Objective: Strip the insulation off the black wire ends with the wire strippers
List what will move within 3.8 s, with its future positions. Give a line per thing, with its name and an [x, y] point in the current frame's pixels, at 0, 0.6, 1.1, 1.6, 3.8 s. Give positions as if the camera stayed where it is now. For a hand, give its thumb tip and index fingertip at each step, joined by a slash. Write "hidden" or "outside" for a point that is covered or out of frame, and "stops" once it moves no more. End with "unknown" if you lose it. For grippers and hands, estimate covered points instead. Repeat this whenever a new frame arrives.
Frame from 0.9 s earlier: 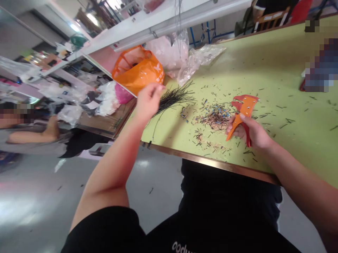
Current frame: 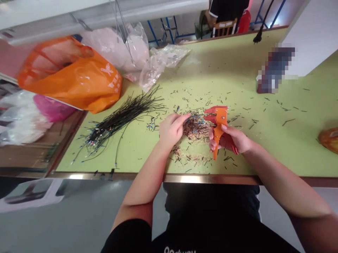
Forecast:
orange and red wire strippers: [220, 125] [220, 124] [214, 128] [244, 120] hidden
thin black wires with blue tips: [190, 115] [190, 117] [195, 121] [170, 112] [205, 129]
left hand: [179, 119]/[189, 115] [177, 120]/[189, 117] [193, 123]/[196, 122] [163, 115]/[171, 113] [202, 134]/[201, 140]
right hand: [222, 125]/[213, 138] [217, 126]/[215, 140] [208, 129]/[212, 144] [242, 120]/[239, 137] unknown

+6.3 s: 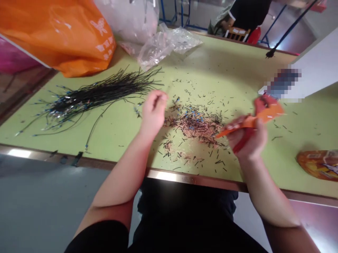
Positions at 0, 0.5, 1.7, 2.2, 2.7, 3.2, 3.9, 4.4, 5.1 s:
orange and red wire strippers: [258, 119] [203, 129] [221, 119] [221, 119] [220, 118] [220, 119] [213, 119] stops
thin black wires with blue tips: [190, 119] [185, 120] [201, 126] [199, 127] [204, 129] [202, 125] [201, 119] [198, 118] [204, 122]
right hand: [262, 117]/[247, 126] [203, 147]/[191, 147] [214, 132]/[205, 130] [212, 131]/[204, 129] [211, 131]/[205, 130] [211, 130]/[201, 136] [208, 131]/[200, 138] [208, 132]/[199, 141] [211, 130]/[197, 135]

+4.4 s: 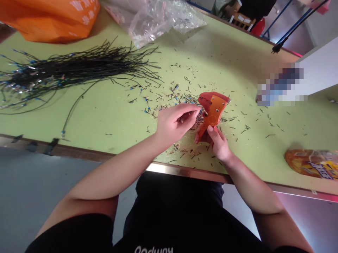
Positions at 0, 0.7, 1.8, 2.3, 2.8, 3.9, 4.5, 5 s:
orange and red wire strippers: [213, 114] [216, 114] [221, 112] [217, 115] [216, 116] [211, 119] [215, 117] [212, 118]
thin black wires with blue tips: [201, 110] [207, 115] [207, 114] [193, 102] [191, 102] [192, 106] stops
left hand: [196, 111]/[199, 110] [202, 118]/[208, 116] [201, 117]/[207, 116] [192, 102]/[196, 107] [190, 101]/[190, 114] [187, 110]/[186, 116] [191, 108]/[190, 114] [189, 107]/[189, 113]
right hand: [210, 126]/[198, 134] [213, 124]/[196, 128] [225, 119]/[205, 133] [225, 122]/[201, 138] [224, 127]/[200, 141] [215, 132]/[198, 140] [217, 126]/[205, 142] [207, 129]/[208, 143]

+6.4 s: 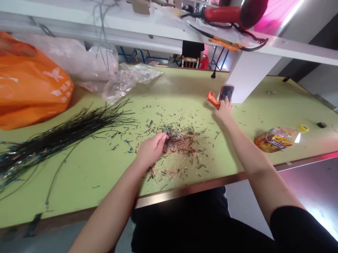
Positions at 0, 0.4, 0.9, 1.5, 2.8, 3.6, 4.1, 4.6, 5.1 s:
orange and red wire strippers: [213, 100] [209, 105] [187, 132] [182, 142] [182, 140] [181, 140] [200, 126] [183, 138] [183, 140]
thin black wires with blue tips: [166, 136] [166, 136] [163, 131] [165, 135] [165, 135] [165, 132] [136, 126] [161, 130] [164, 132]
left hand: [165, 136]/[167, 140] [164, 136]/[167, 138] [160, 134]/[162, 129] [161, 135]/[166, 135] [163, 136]/[166, 138] [160, 140]/[166, 138] [136, 125]/[137, 125] [155, 134]/[161, 131] [154, 138]/[163, 134]
right hand: [217, 109]/[218, 104] [207, 116]/[206, 111] [186, 138]/[182, 144] [183, 145]/[182, 156] [178, 143]/[181, 157] [177, 146]/[180, 159] [200, 127]/[189, 135] [185, 141]/[179, 153] [180, 144]/[181, 157]

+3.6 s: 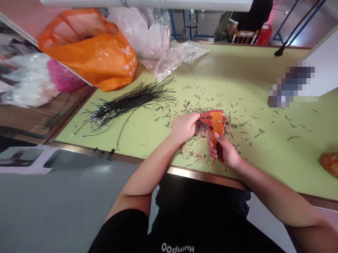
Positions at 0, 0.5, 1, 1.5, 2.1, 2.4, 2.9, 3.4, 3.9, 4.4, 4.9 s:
orange and red wire strippers: [217, 128] [246, 116] [220, 126] [219, 128] [217, 132] [217, 132] [219, 134] [217, 132] [234, 122] [228, 125] [225, 126]
thin black wires with blue tips: [200, 116] [176, 104] [197, 113] [200, 115] [199, 116] [198, 116] [199, 114] [198, 111] [183, 104] [208, 120] [208, 122]
left hand: [193, 122]/[199, 122] [176, 103]/[177, 104] [191, 115]/[196, 114] [189, 119]/[198, 117] [188, 120]/[197, 118] [185, 119]/[195, 118] [187, 118]/[199, 117] [189, 115]/[198, 115] [182, 106]/[185, 106] [202, 123]/[206, 122] [202, 124]/[208, 124]
right hand: [212, 133]/[210, 147] [246, 118]/[228, 125] [222, 130]/[211, 141] [216, 132]/[212, 145] [214, 142]/[207, 148] [214, 140]/[208, 150] [217, 143]/[208, 150] [214, 144]/[209, 148] [220, 132]/[218, 130] [224, 130]/[211, 133] [220, 134]/[211, 136]

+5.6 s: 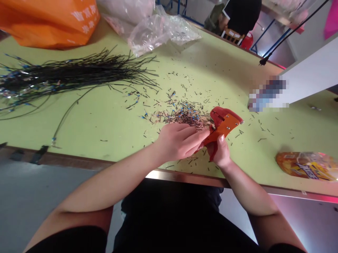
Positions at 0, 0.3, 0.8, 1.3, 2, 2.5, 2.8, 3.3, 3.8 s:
orange and red wire strippers: [223, 129] [222, 129] [215, 125] [210, 130] [210, 131] [209, 129] [216, 131] [223, 124] [218, 126]
thin black wires with blue tips: [209, 131] [210, 131] [193, 117] [193, 114] [192, 116] [190, 114] [188, 107] [175, 97] [190, 110]
left hand: [201, 135]/[209, 133] [201, 137]/[210, 134] [189, 117]/[192, 119] [189, 117]/[192, 118] [186, 120]/[189, 119] [184, 119]/[187, 119] [177, 104]/[179, 107] [176, 101]/[176, 100] [188, 113]/[189, 110]
right hand: [221, 135]/[204, 142] [219, 136]/[204, 145] [223, 124]/[204, 140] [215, 135]/[196, 145] [208, 133]/[201, 149] [204, 132]/[201, 148] [218, 138]/[207, 149] [212, 130]/[206, 127] [212, 128]/[213, 112]

